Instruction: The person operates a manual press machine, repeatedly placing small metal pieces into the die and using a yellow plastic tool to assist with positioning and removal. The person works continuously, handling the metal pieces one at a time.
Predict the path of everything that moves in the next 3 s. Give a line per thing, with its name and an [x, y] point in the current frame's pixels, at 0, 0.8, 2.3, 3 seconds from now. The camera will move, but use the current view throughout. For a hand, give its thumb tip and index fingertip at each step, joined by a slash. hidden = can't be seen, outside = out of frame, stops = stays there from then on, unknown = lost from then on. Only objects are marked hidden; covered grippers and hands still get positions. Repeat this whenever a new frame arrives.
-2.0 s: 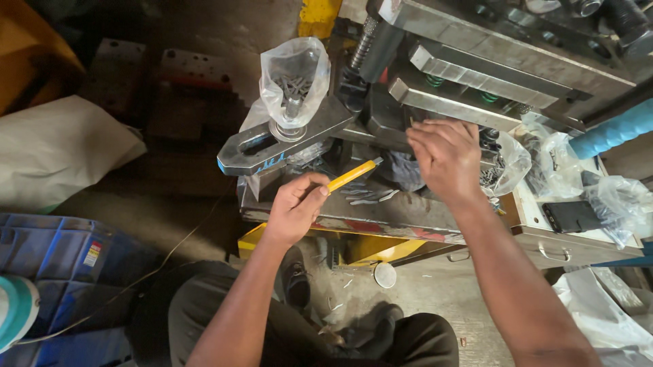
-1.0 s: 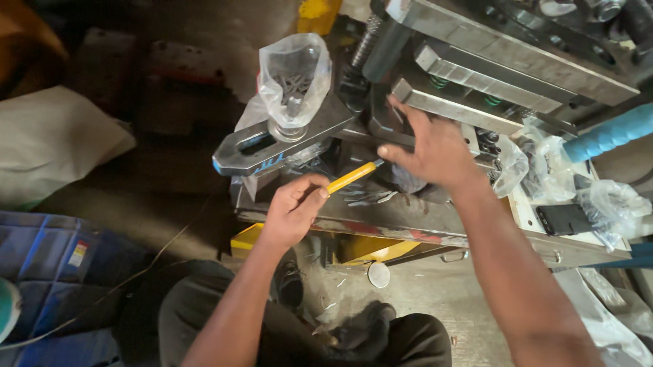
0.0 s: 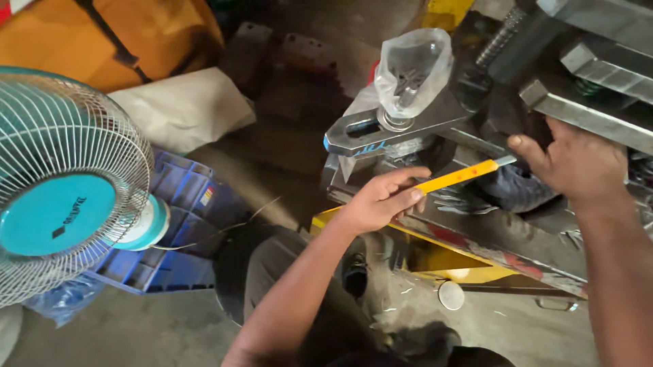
yellow utility knife: [456, 177] [432, 146] [435, 152] [437, 155]
left hand: [417, 192]/[428, 176] [410, 176]/[408, 170] [413, 179]/[411, 171] [414, 180]/[413, 172]
right hand: [511, 140]/[547, 101] [530, 221]/[537, 212] [466, 252]/[487, 232] [510, 248]/[517, 239]

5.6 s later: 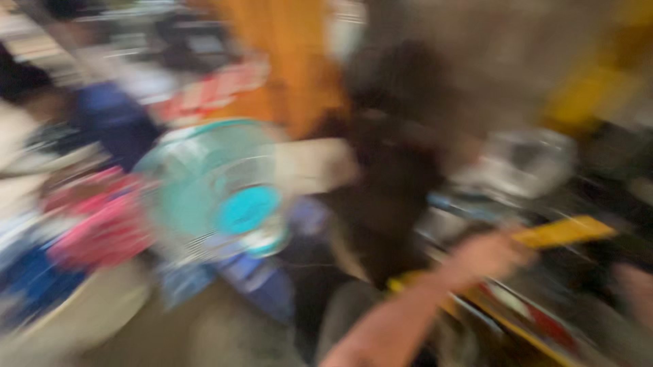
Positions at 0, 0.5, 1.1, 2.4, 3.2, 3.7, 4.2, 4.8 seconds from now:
yellow utility knife: [561, 232] [529, 237] [509, 245] outside [611, 247] outside outside outside
small thin metal strip: hidden [622, 342] [628, 341] hidden hidden hidden hidden outside
left hand: [549, 249]/[548, 233] [513, 256]/[505, 257] [493, 247]/[487, 261] [542, 277]/[540, 271] [569, 245]/[561, 244] outside [639, 238]/[639, 240] outside/[652, 242]
right hand: [602, 288]/[615, 279] [616, 352]/outside [631, 352]/[621, 361] [649, 329]/[627, 314] [651, 366]/outside outside outside outside

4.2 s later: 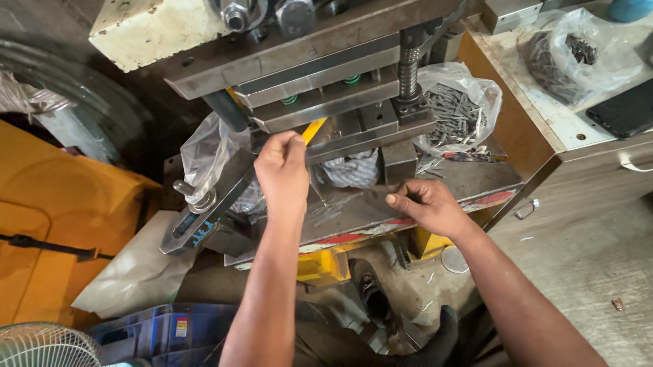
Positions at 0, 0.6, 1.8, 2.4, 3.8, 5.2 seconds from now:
yellow utility knife: [312, 129] [322, 128] [291, 188] [292, 189] [293, 181] [328, 129]
left hand: [299, 139]/[303, 140] [307, 134]/[311, 133] [272, 212]/[274, 206] [275, 215]/[276, 206] [271, 208]/[271, 203] [318, 140]/[318, 139]
right hand: [390, 199]/[400, 207] [389, 200]/[397, 206] [323, 150]/[335, 96] [338, 152]/[353, 104] [452, 162]/[449, 153] [443, 166]/[442, 159]

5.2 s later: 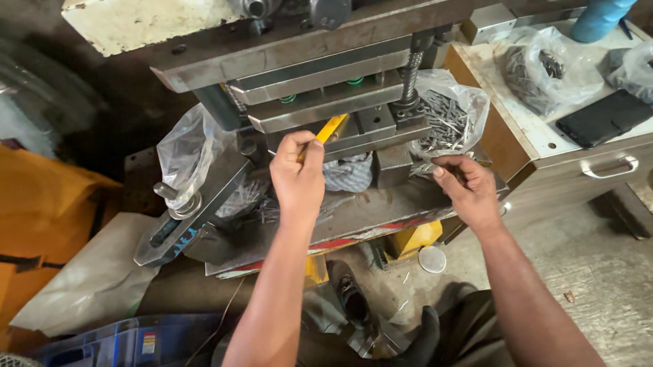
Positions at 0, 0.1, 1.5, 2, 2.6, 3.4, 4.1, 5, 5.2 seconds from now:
yellow utility knife: [329, 131] [328, 133] [281, 184] [291, 186] stops
small thin metal strip: [428, 162] [427, 163] hidden hidden hidden [364, 130] [339, 130] hidden hidden
left hand: [318, 141]/[317, 140] [314, 149]/[314, 148] [257, 209]/[255, 206] [270, 210]/[270, 206] [271, 212]/[272, 209] stops
right hand: [437, 171]/[436, 164] [437, 172]/[436, 165] [392, 187]/[397, 161] [345, 153]/[349, 106] [364, 144]/[361, 118] [328, 157]/[356, 113] [358, 148]/[358, 126] [337, 168]/[346, 127] [348, 167]/[351, 124]

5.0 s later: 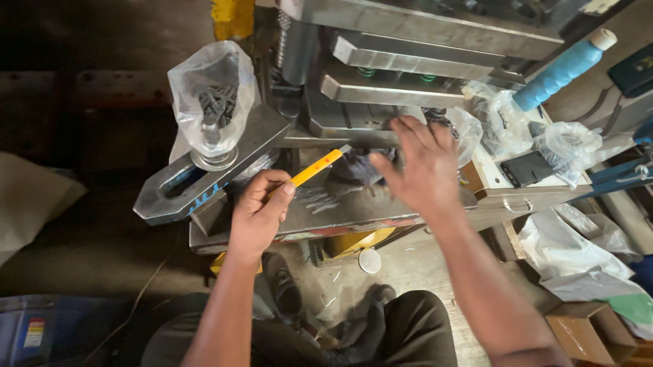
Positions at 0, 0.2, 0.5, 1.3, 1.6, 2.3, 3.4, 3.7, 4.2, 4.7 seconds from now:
yellow utility knife: [315, 167] [317, 168] [318, 167] [320, 166] [320, 166] [320, 166] [298, 172] [295, 172] [303, 170] [318, 167]
small thin metal strip: hidden hidden hidden hidden hidden hidden hidden [416, 212] [428, 185] hidden
left hand: [291, 189]/[290, 183] [291, 189]/[291, 183] [294, 187]/[294, 183] [298, 186]/[298, 180] [298, 185]/[297, 177] [296, 186]/[293, 177] [270, 188]/[268, 178] [269, 189]/[269, 179] [274, 188]/[274, 179] [296, 185]/[295, 180]
right hand: [374, 158]/[395, 122] [387, 160]/[401, 120] [390, 149]/[405, 106] [385, 121]/[399, 91] [381, 121]/[403, 89] [375, 118]/[395, 88] [416, 224]/[430, 201] [426, 221]/[430, 217] [437, 198]/[437, 190] [379, 138]/[390, 105]

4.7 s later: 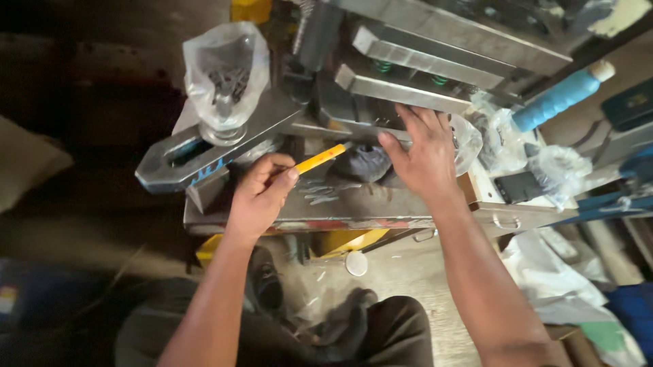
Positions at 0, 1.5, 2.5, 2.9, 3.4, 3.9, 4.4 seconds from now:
yellow utility knife: [319, 159] [322, 162] [324, 158] [324, 159] [319, 156] [310, 150] [327, 105]
left hand: [295, 175]/[295, 170] [305, 176]/[305, 170] [302, 174]/[302, 165] [303, 174]/[302, 164] [289, 173]/[291, 166] [279, 176]/[280, 174] [312, 109]/[313, 109]
right hand: [383, 136]/[397, 106] [380, 122]/[403, 89] [376, 131]/[409, 89] [377, 133]/[412, 89] [361, 142]/[386, 85] [352, 150]/[368, 109] [348, 144]/[360, 84]

